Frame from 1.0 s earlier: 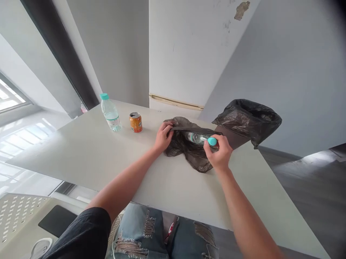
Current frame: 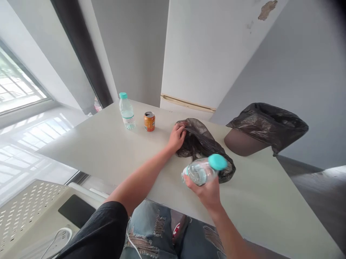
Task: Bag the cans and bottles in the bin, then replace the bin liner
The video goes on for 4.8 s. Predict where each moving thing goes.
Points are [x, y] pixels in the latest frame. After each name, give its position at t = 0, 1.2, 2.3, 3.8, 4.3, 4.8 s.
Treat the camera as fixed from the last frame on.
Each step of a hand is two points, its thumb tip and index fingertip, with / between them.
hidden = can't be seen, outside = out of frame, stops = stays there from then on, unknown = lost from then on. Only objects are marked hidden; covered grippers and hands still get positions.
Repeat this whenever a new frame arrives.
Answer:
clear water bottle with teal cap: [201, 170] [106, 129] stops
orange soda can: hidden hidden hidden [202, 151] [141, 138] [135, 139]
right hand: [184, 174]/[193, 165] [172, 142]/[174, 150] [196, 138]/[194, 137] [204, 137]/[193, 142] [133, 141]/[138, 130] [187, 139]/[186, 135]

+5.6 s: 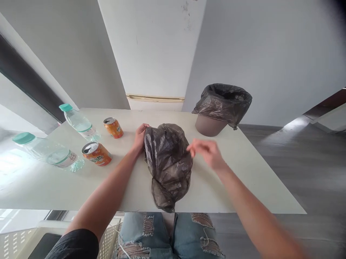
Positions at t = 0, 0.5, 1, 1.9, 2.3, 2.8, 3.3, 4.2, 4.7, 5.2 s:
loose black plastic bag: [168, 163] [171, 168] [178, 159] [168, 154] [167, 146] [171, 149] [171, 150] [166, 138] [172, 140] [160, 139]
left hand: [151, 128]/[149, 129] [157, 130]/[159, 127] [151, 130]/[154, 126] [166, 148]/[164, 142] [155, 157]/[157, 156] [166, 159]/[165, 149] [165, 147]/[163, 143] [178, 143]/[180, 137] [164, 133]/[160, 126] [176, 148]/[176, 144]
right hand: [189, 150]/[184, 151] [185, 134]/[185, 135] [191, 134]/[190, 128] [188, 139]/[189, 135] [189, 147]/[187, 149] [190, 147]/[189, 145] [188, 143]/[186, 144] [184, 148]/[182, 145] [188, 147]/[184, 136] [183, 149]/[179, 147]

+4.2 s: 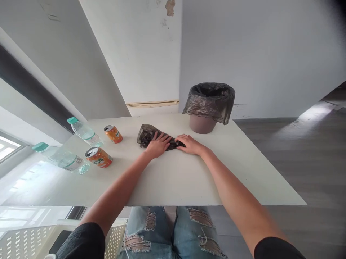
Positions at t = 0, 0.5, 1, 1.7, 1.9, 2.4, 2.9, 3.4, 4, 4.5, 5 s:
loose black plastic bag: [159, 139] [164, 140] [152, 140] [173, 158] [172, 167] [160, 165] [171, 146] [168, 140] [166, 138] [170, 142] [174, 143]
left hand: [170, 143]/[173, 137] [156, 134]/[153, 129] [170, 148]/[170, 144] [151, 133]/[152, 136] [155, 134]/[155, 138] [157, 133]/[157, 140] [164, 148]/[171, 137] [164, 139]/[167, 138] [159, 139]/[161, 130] [172, 148]/[178, 139] [165, 144]/[169, 143]
right hand: [177, 147]/[175, 144] [180, 145]/[176, 135] [174, 147]/[171, 146] [186, 154]/[183, 160] [173, 156]/[163, 146] [169, 177]/[165, 179] [176, 149]/[179, 151] [169, 149]/[172, 134] [183, 141]/[179, 141] [178, 149]/[176, 145] [184, 145]/[184, 148]

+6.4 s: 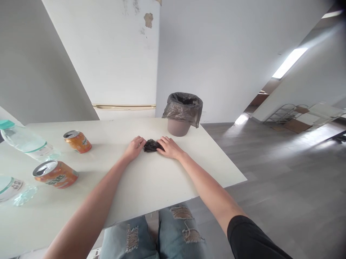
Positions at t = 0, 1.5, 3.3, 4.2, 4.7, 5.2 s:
loose black plastic bag: [152, 146] [221, 165] stops
left hand: [145, 141]/[145, 145] [141, 137]/[132, 145] outside outside outside outside
right hand: [158, 149]/[157, 145] [194, 150]/[195, 155] [144, 153]/[144, 150] [144, 154]/[145, 152] stops

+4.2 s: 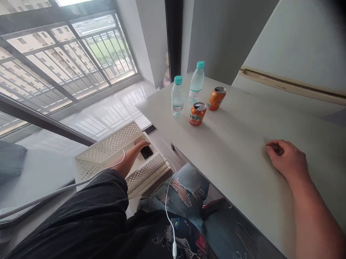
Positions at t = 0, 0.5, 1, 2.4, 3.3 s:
left hand: [151, 145]/[148, 143] [146, 140]/[147, 143] [193, 197]/[192, 200] [300, 148]/[287, 146] [280, 177]/[282, 169]
right hand: [267, 148]/[268, 147] [267, 148]/[267, 147] [267, 149]/[268, 147] [340, 155]/[322, 161] unknown

